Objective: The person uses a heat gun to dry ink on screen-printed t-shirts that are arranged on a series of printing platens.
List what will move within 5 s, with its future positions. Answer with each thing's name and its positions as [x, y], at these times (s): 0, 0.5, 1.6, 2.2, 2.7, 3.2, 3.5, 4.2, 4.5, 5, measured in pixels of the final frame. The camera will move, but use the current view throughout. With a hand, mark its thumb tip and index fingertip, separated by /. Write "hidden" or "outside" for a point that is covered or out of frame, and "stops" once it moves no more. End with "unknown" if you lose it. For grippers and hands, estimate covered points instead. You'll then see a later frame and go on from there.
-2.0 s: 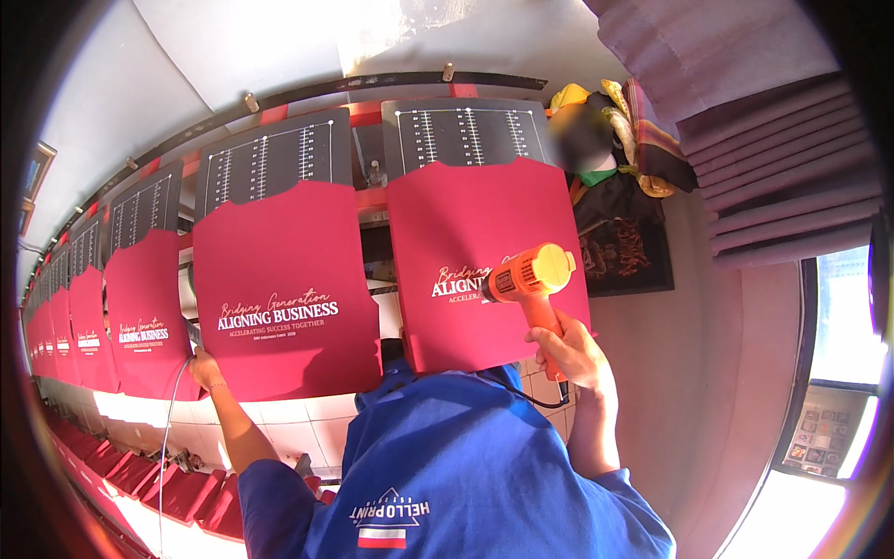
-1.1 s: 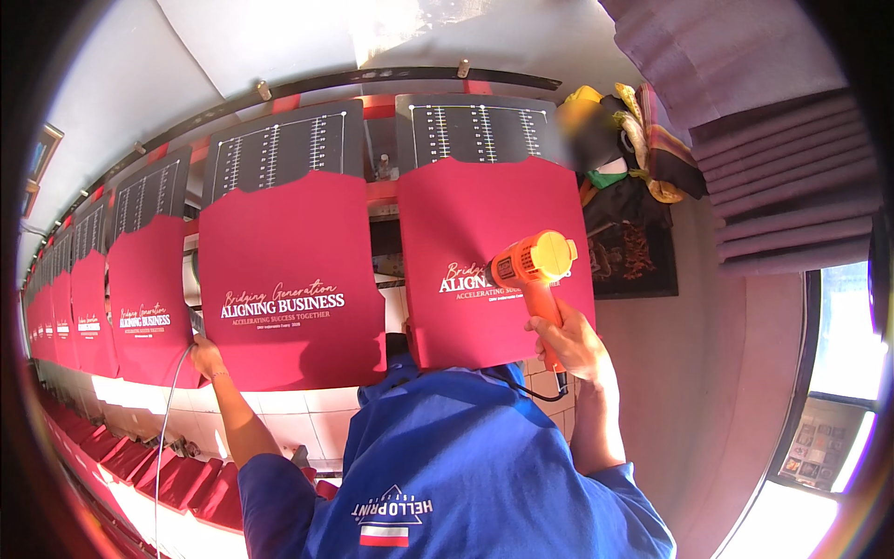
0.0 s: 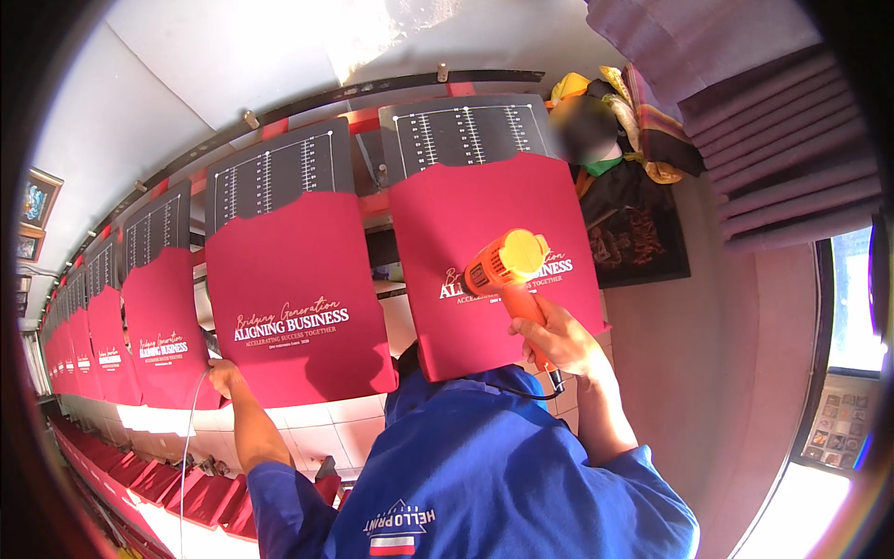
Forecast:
orange heat gun: [511, 274] [503, 280] [493, 281] [475, 286] [470, 289] [487, 279] [515, 291] [536, 300] [546, 297] [565, 296]
right hand: [517, 319]/[519, 319] [505, 328]/[508, 319] [496, 330]/[499, 327] [486, 333]/[489, 330] [477, 338]/[483, 331] [493, 330]/[496, 323] [519, 340]/[521, 331] [534, 344]/[535, 330] [542, 341]/[544, 327] [559, 336]/[560, 326]

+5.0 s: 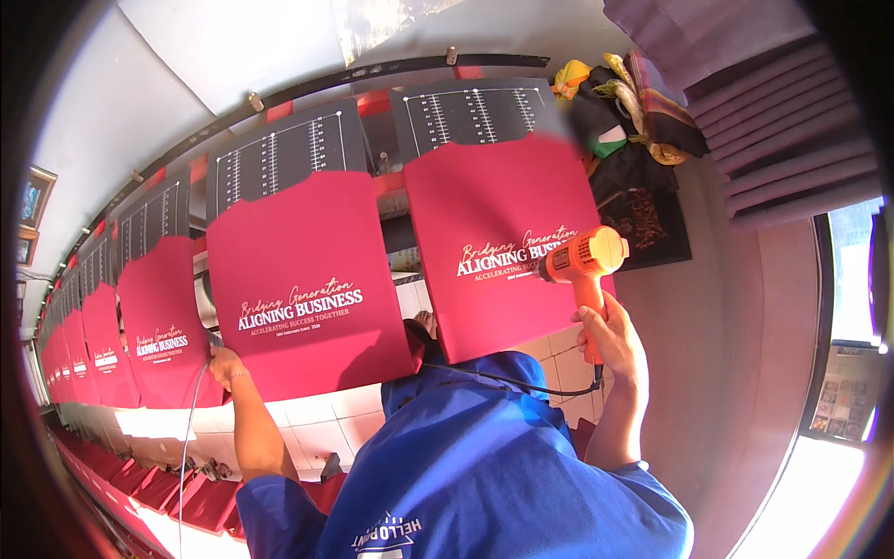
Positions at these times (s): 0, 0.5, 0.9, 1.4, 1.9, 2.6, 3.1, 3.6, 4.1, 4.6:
orange heat gun: [585, 268] [597, 268] [599, 268] [501, 283] [362, 290] [353, 298] [348, 301] [358, 310] [347, 304] [330, 302]
gray extension cord: [184, 454] [187, 448] [187, 442] [195, 449] [240, 464] [145, 458] stops
left hand: [211, 348]/[223, 362] [210, 347]/[221, 363] [210, 346]/[222, 359] [225, 347]/[235, 345] [253, 432]/[253, 436] [135, 388]/[143, 380] [144, 384]/[144, 384] stops
right hand: [582, 308]/[580, 299] [591, 308]/[590, 303] [593, 307]/[589, 301] [505, 346]/[500, 314] [355, 348]/[370, 339] [344, 350]/[358, 344] [341, 352]/[356, 348] [347, 363]/[362, 356] [336, 358]/[354, 349] [322, 356]/[336, 350]

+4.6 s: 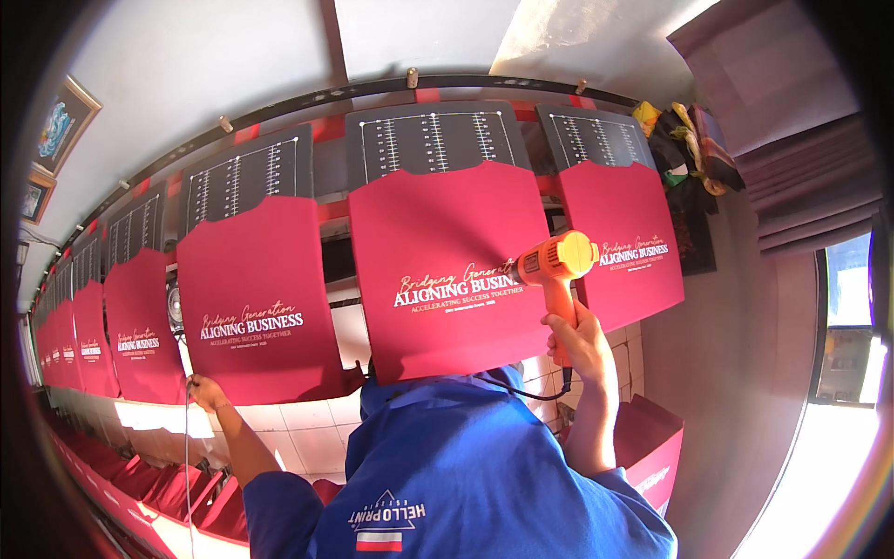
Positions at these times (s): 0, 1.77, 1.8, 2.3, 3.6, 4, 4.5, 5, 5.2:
orange heat gun: [556, 271] [539, 279] [539, 279] [532, 276] [513, 291] [521, 285] [500, 281] [498, 287] [483, 293]
gray extension cord: [187, 464] [186, 442] [186, 440] [167, 421] [168, 440] stops
left hand: [192, 375]/[190, 375] [192, 368]/[194, 379] [191, 369]/[194, 380] [183, 346]/[194, 358] stops
right hand: [550, 317]/[549, 314] [534, 326]/[536, 324] [534, 326]/[535, 324] [516, 322]/[520, 314] [505, 341]/[507, 337] [515, 330]/[516, 326] [491, 331]/[495, 324] [492, 338]/[494, 332] [483, 342]/[483, 335]

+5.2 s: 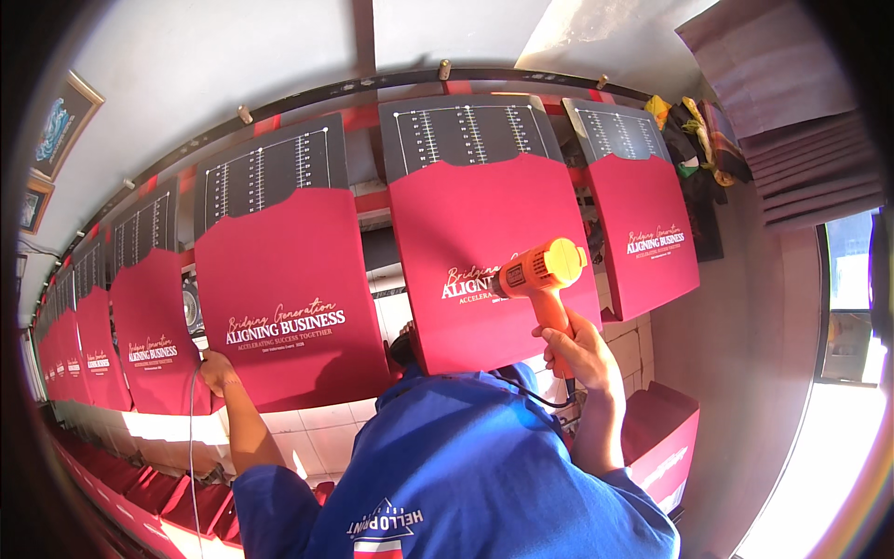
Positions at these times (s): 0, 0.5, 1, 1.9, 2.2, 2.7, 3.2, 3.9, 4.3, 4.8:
orange heat gun: [542, 281] [537, 275] [522, 274] [517, 287] [511, 284] [501, 279] [498, 282] [487, 285] [480, 287] [473, 296]
right hand: [546, 328]/[541, 322] [536, 328]/[536, 323] [518, 325]/[519, 321] [517, 338]/[518, 330] [509, 339]/[511, 331] [499, 336]/[504, 329] [499, 338]/[504, 331] [489, 339]/[491, 331] [484, 342]/[488, 333] [481, 354]/[481, 340]

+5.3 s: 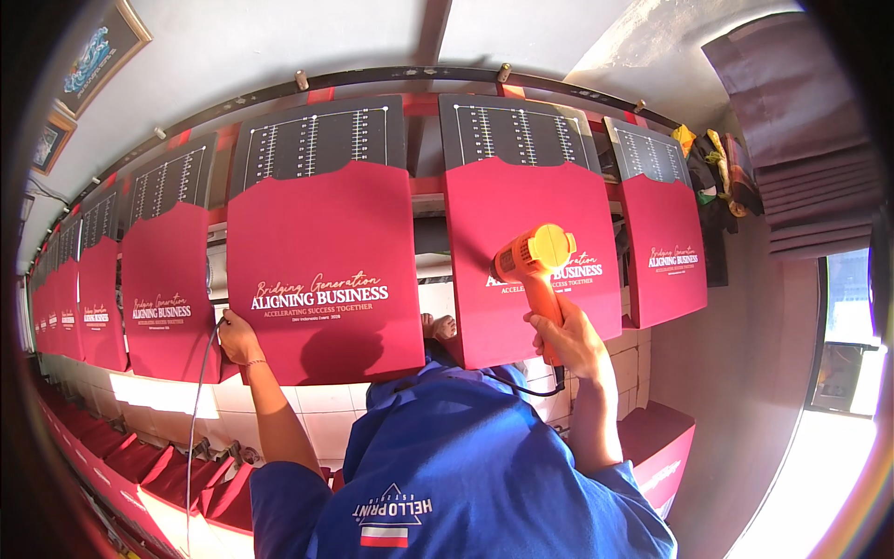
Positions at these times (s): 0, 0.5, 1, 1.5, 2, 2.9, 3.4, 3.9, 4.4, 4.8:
orange heat gun: [535, 267] [555, 280] [579, 294] [589, 293] [603, 292] [613, 296] [418, 285] [386, 292] stops
gray extension cord: [191, 433] [191, 428] [190, 422] [190, 423] [190, 419] [244, 460] [208, 422] [213, 396] stops
left hand: [225, 309]/[230, 320] [225, 309]/[230, 320] [224, 308]/[228, 319] [223, 308]/[227, 318] [224, 308]/[227, 316] [237, 449]/[251, 445] [202, 401]/[216, 400] [197, 378]/[210, 391] [94, 305]/[108, 305] [117, 516]/[151, 467]
right hand: [533, 316]/[533, 312] [557, 328]/[555, 321] [574, 343]/[571, 338] [583, 338]/[579, 336] [594, 334]/[592, 332] [602, 334]/[600, 326] [421, 360]/[425, 330] [371, 355]/[383, 349] [375, 351]/[389, 339] [369, 358]/[384, 343]

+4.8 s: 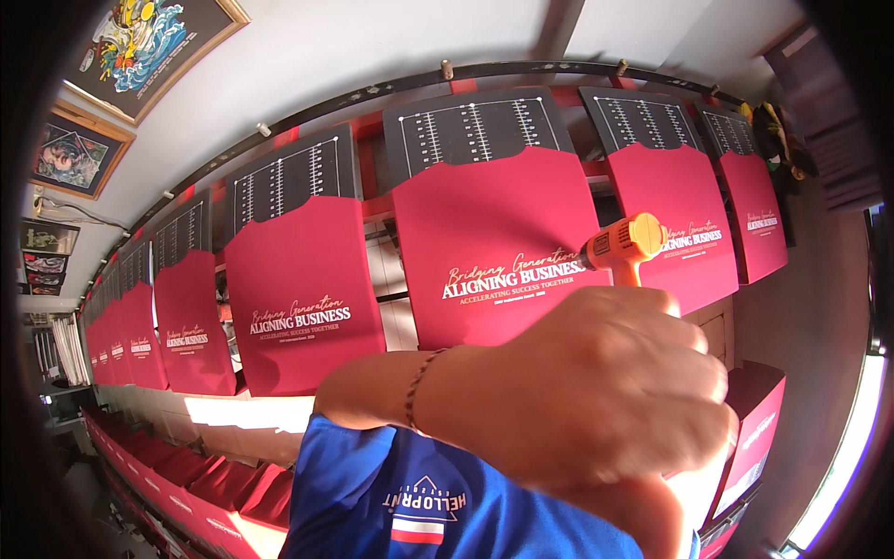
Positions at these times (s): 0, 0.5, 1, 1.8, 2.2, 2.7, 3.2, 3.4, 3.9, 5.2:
orange heat gun: [624, 250] [618, 259] [608, 254] [588, 249] [599, 262] [588, 267] [576, 267] [578, 265] [569, 261] [557, 264]
gray extension cord: [404, 398] [404, 398] [404, 398] [404, 398] [404, 398] [404, 398] [389, 444] [388, 448] [373, 448] [380, 446]
left hand: [649, 553]/[667, 432] [690, 509]/[663, 458] [672, 507]/[611, 478] outside/[588, 440] [407, 361]/[431, 372] [379, 413]/[391, 428] [346, 455]/[361, 458] [347, 456]/[362, 458] [349, 467]/[364, 466] [339, 475]/[347, 467]
right hand: [621, 312]/[615, 301] [624, 322]/[615, 312] [609, 327]/[604, 315] [593, 322]/[585, 309] [595, 328]/[591, 314] [592, 334]/[585, 323] [586, 335]/[580, 324] [582, 336]/[576, 324] [577, 331]/[573, 324] [570, 336]/[569, 320]

